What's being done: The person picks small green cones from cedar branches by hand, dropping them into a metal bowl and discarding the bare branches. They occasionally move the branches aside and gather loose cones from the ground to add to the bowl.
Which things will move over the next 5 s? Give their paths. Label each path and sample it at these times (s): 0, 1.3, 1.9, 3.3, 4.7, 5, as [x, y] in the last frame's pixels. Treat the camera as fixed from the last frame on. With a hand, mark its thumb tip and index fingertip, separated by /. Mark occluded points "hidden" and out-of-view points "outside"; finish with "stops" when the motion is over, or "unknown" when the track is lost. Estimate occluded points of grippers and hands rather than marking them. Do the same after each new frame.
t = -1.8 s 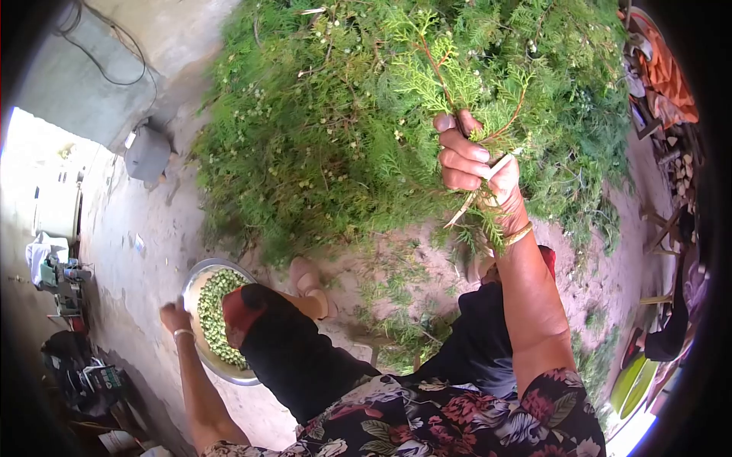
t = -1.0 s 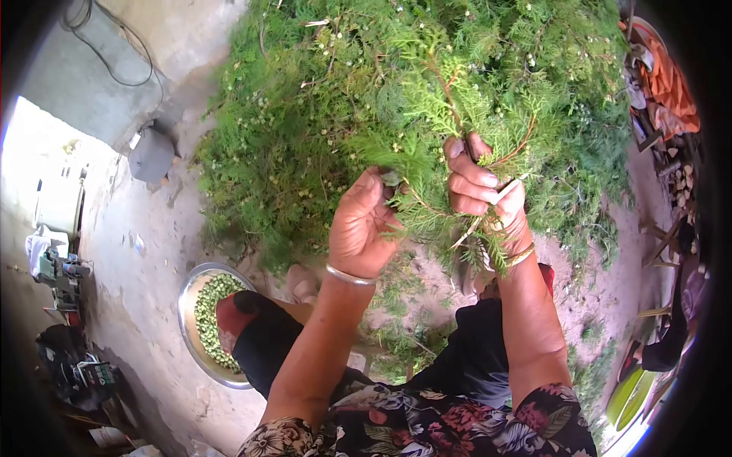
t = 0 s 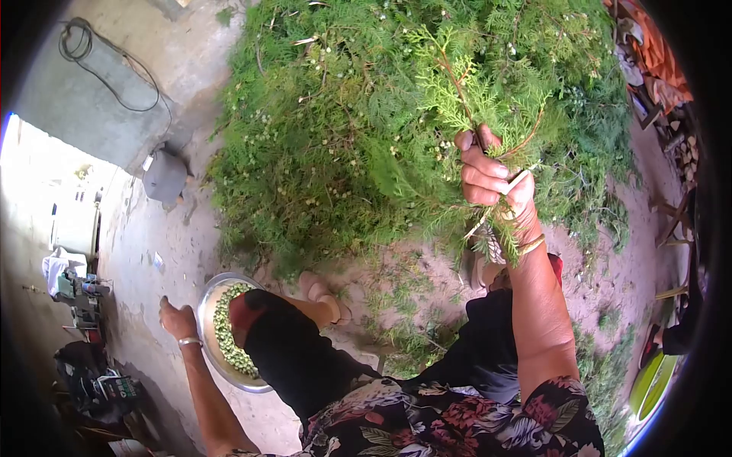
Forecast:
cedar branch with a thick forked stem: [480, 146] [421, 188] [616, 226] hidden hidden hidden
left hand: [180, 303]/[164, 293] [428, 212]/[422, 198] [341, 276]/[349, 282] [454, 146]/[442, 126] [473, 167]/[480, 159] [577, 247]/[585, 216]
right hand: [491, 131]/[466, 140] [432, 177]/[422, 189] [616, 263]/[620, 245] [427, 188]/[435, 186] [449, 167]/[469, 144] [438, 177]/[448, 161]

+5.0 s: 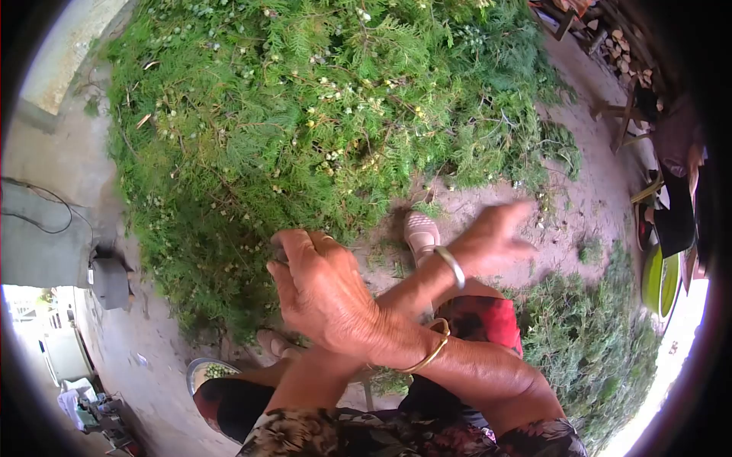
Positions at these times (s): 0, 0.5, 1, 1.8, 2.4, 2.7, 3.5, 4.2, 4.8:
cedar sprig with green cones: hidden [339, 98] [347, 95] [244, 250] [235, 273] [228, 277] [206, 276] [219, 271] [213, 273]
left hand: [520, 246]/[521, 200] [349, 142]/[343, 120] [339, 119]/[345, 101] [244, 271]/[240, 261] [239, 308]/[228, 281] [224, 316]/[205, 273] [201, 287]/[205, 284] [216, 284]/[219, 282] [208, 278]/[216, 274]
right hand: [278, 269]/[283, 244] [314, 285]/[319, 262] [333, 270]/[338, 259] [278, 269]/[287, 260] [225, 253]/[241, 251] [223, 225]/[226, 232] [210, 250]/[215, 240] [224, 258]/[232, 255] [216, 276]/[221, 266]

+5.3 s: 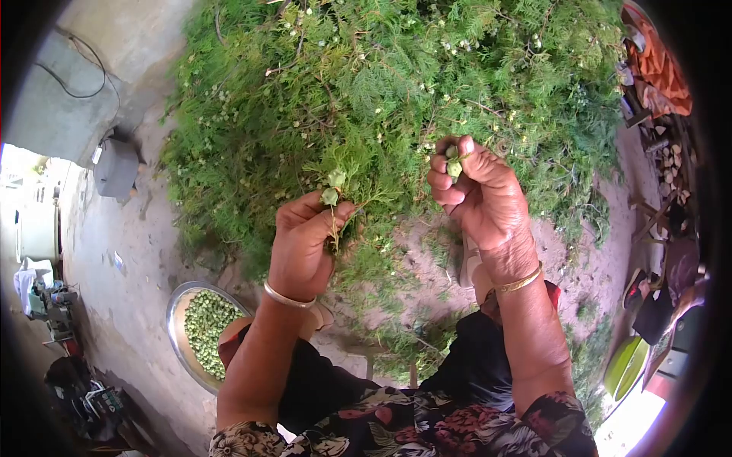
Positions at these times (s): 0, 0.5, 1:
cedar sprig with green cones: [341, 194] [370, 194] [366, 198]
left hand: [339, 203]/[350, 200] [384, 212]/[379, 214] [372, 212]/[369, 219]
right hand: [467, 137]/[444, 143] [393, 185]/[396, 187] [382, 192]/[387, 202]

